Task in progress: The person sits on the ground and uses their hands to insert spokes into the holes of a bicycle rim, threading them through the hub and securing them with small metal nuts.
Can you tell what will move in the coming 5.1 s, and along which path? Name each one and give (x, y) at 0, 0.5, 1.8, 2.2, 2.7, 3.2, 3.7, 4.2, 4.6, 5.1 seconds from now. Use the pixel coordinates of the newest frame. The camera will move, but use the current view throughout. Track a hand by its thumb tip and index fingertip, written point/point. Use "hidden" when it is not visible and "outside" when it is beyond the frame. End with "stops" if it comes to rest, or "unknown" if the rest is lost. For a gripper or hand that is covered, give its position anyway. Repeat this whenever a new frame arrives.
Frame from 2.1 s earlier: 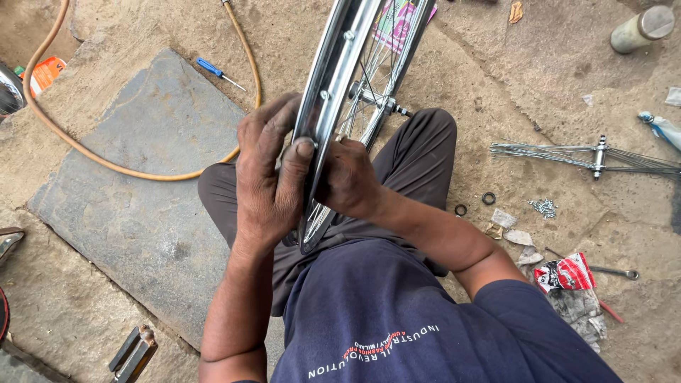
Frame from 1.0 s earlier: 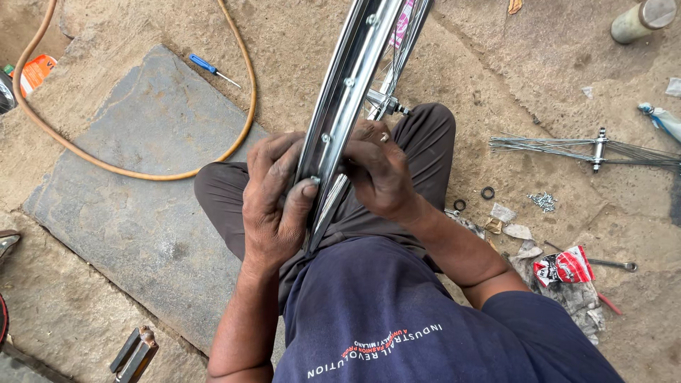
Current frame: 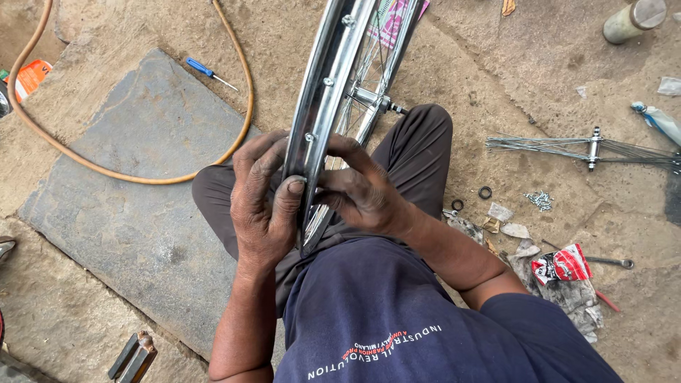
chrome spoked bicycle wheel: (351, 101) (348, 104) (343, 101) (345, 98) (347, 98) (347, 100) (343, 100) (334, 104) (337, 101) (343, 102)
small metal spoke key: hidden (313, 172) (324, 153) hidden hidden hidden hidden hidden hidden hidden
left hand: (303, 180)/(292, 142) (287, 175)/(280, 135) (294, 159)/(288, 117) (300, 168)/(292, 126) (304, 169)/(297, 126) (301, 169)/(289, 124) (298, 166)/(292, 129) (282, 129)/(278, 86) (290, 134)/(283, 93) (304, 139)/(296, 98)
right hand: (315, 193)/(318, 176) (312, 192)/(292, 146) (318, 162)/(331, 146) (317, 151)/(307, 129) (302, 168)/(310, 134) (310, 174)/(298, 145) (322, 152)/(311, 135) (300, 181)/(300, 169) (311, 165)/(297, 144) (322, 170)/(307, 147)

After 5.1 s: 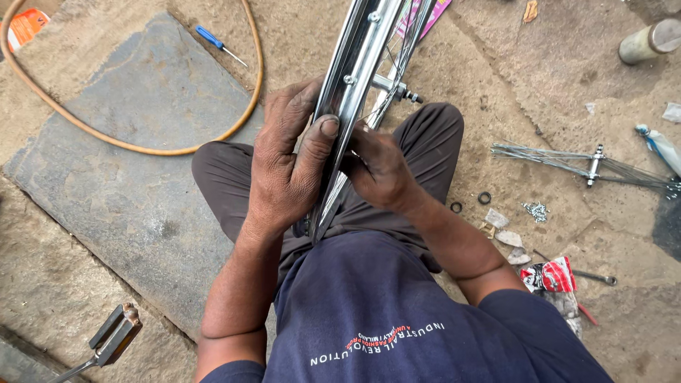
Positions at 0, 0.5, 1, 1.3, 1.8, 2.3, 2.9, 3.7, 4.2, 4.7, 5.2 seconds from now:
chrome spoked bicycle wheel: (370, 91) (373, 93) (374, 92) (374, 93) (380, 93) (363, 99) (366, 92) (360, 96) (355, 95) (357, 92) (358, 85)
small metal spoke key: hidden (366, 127) hidden hidden hidden hidden hidden hidden hidden hidden (347, 120)
left hand: (332, 124)/(327, 81) (336, 136)/(331, 91) (330, 148)/(323, 106) (333, 152)/(328, 111) (341, 159)/(331, 114) (323, 134)/(320, 88) (323, 144)/(319, 96) (310, 143)/(300, 100) (305, 102)/(299, 60) (323, 115)/(314, 71) (315, 128)/(306, 80)
right hand: (336, 160)/(326, 134) (368, 139)/(373, 134) (341, 172)/(344, 142) (345, 169)/(347, 128) (334, 172)/(333, 148) (326, 168)/(322, 134) (344, 124)/(339, 105) (318, 146)/(309, 120) (315, 133)/(313, 115) (311, 145)/(319, 117) (346, 123)/(349, 110)

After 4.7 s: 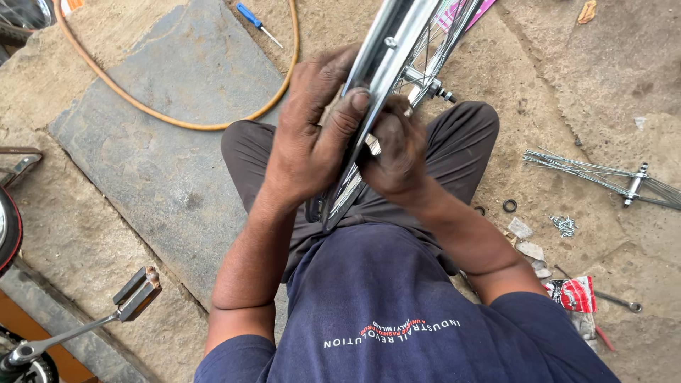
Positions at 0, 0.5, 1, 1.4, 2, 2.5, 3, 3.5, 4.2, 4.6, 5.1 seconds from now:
chrome spoked bicycle wheel: (400, 81) (402, 75) (402, 77) (409, 79) (405, 83) (425, 72) (437, 60) (430, 66) (420, 68) (417, 80) (416, 76)
small metal spoke key: hidden (384, 110) hidden hidden hidden hidden hidden hidden hidden (377, 127) hidden
left hand: (363, 101)/(358, 56) (353, 115)/(348, 65) (349, 126)/(350, 81) (358, 134)/(351, 87) (348, 100)/(347, 57) (359, 113)/(362, 74) (348, 129)/(348, 89) (349, 138)/(343, 93) (343, 98)/(348, 62) (354, 120)/(356, 80) (354, 127)/(353, 82)
right hand: (345, 133)/(358, 104) (383, 113)/(388, 100) (360, 155)/(375, 109) (351, 125)/(362, 99) (343, 138)/(354, 118) (377, 126)/(381, 105) (353, 154)/(366, 122) (333, 154)/(332, 120) (328, 157)/(345, 143) (375, 132)/(382, 115) (359, 151)/(367, 108)

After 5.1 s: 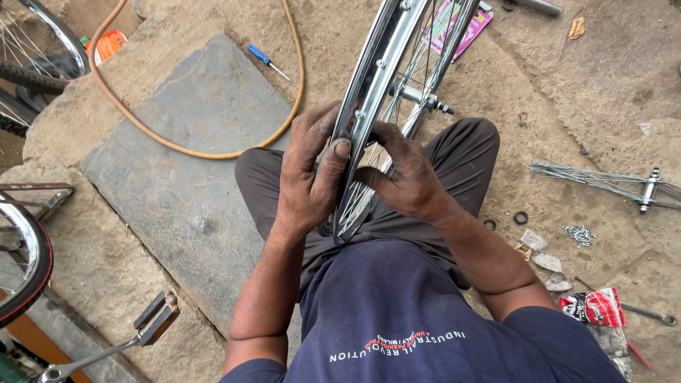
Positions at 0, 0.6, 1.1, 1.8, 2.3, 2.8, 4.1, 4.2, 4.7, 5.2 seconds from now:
chrome spoked bicycle wheel: (402, 98) (394, 101) (383, 102) (386, 103) (387, 104) (398, 108) (376, 95) (380, 93) (378, 92) (381, 103)
left hand: (347, 147)/(346, 108) (346, 145)/(342, 107) (346, 117)/(345, 75) (348, 155)/(346, 113) (348, 154)/(339, 115) (358, 154)/(348, 112) (339, 119)/(334, 80) (343, 124)/(339, 86) (336, 131)/(335, 93) (345, 132)/(338, 93)
right hand: (357, 169)/(360, 130) (366, 148)/(358, 130) (350, 156)/(359, 149) (357, 156)/(355, 139) (345, 155)/(347, 134) (372, 151)/(371, 128) (336, 158)/(334, 137) (327, 149)/(330, 136) (340, 163)/(335, 138) (375, 154)/(378, 146)

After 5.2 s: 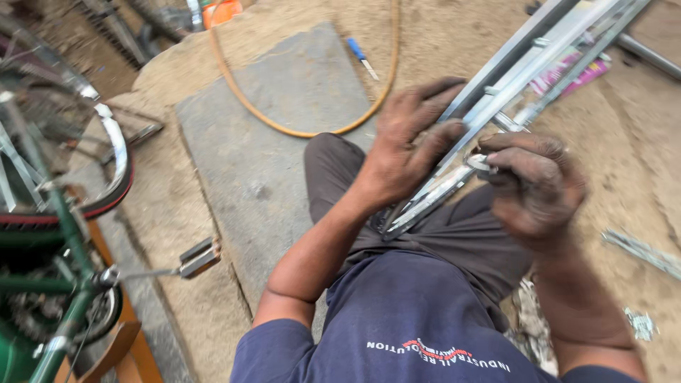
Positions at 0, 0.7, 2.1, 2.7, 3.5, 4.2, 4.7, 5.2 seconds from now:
chrome spoked bicycle wheel: (507, 113) (531, 93) (518, 100) (528, 94) (530, 96) (521, 108) (522, 111) (528, 113)
left hand: (459, 131)/(462, 94) (461, 145)/(465, 103) (468, 108)/(475, 66) (463, 121)/(465, 80) (462, 143)/(469, 100) (457, 149)/(463, 109) (455, 145)/(460, 107) (470, 112)/(482, 72)
right hand: (480, 162)/(489, 153) (478, 143)/(489, 135) (444, 154)/(458, 147) (440, 157)/(451, 142) (471, 136)/(468, 122) (466, 144)/(463, 129) (462, 145)/(468, 130) (438, 148)/(456, 142)

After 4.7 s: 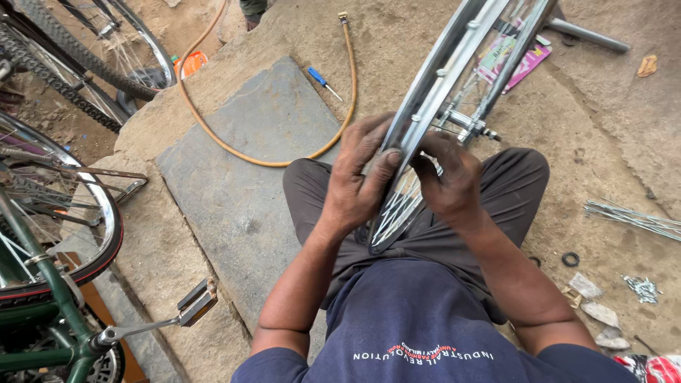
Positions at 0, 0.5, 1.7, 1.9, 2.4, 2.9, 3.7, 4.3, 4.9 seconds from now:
chrome spoked bicycle wheel: (453, 113) (457, 114) (451, 117) (451, 119) (445, 116) (446, 114) (451, 116) (475, 100) (470, 100)
left hand: (399, 155)/(397, 119) (404, 123)/(407, 85) (398, 159)/(399, 124) (397, 158)/(397, 123) (388, 151)/(387, 116) (387, 148)/(389, 113) (387, 136)/(387, 103) (402, 141)/(404, 106) (391, 115)/(396, 82)
right hand: (410, 152)/(412, 138) (388, 159)/(400, 152) (394, 165)/(405, 130) (389, 168)/(389, 149) (396, 161)/(408, 154) (394, 162)/(400, 141) (406, 140)/(402, 118) (388, 156)/(407, 134) (372, 169)/(386, 150)

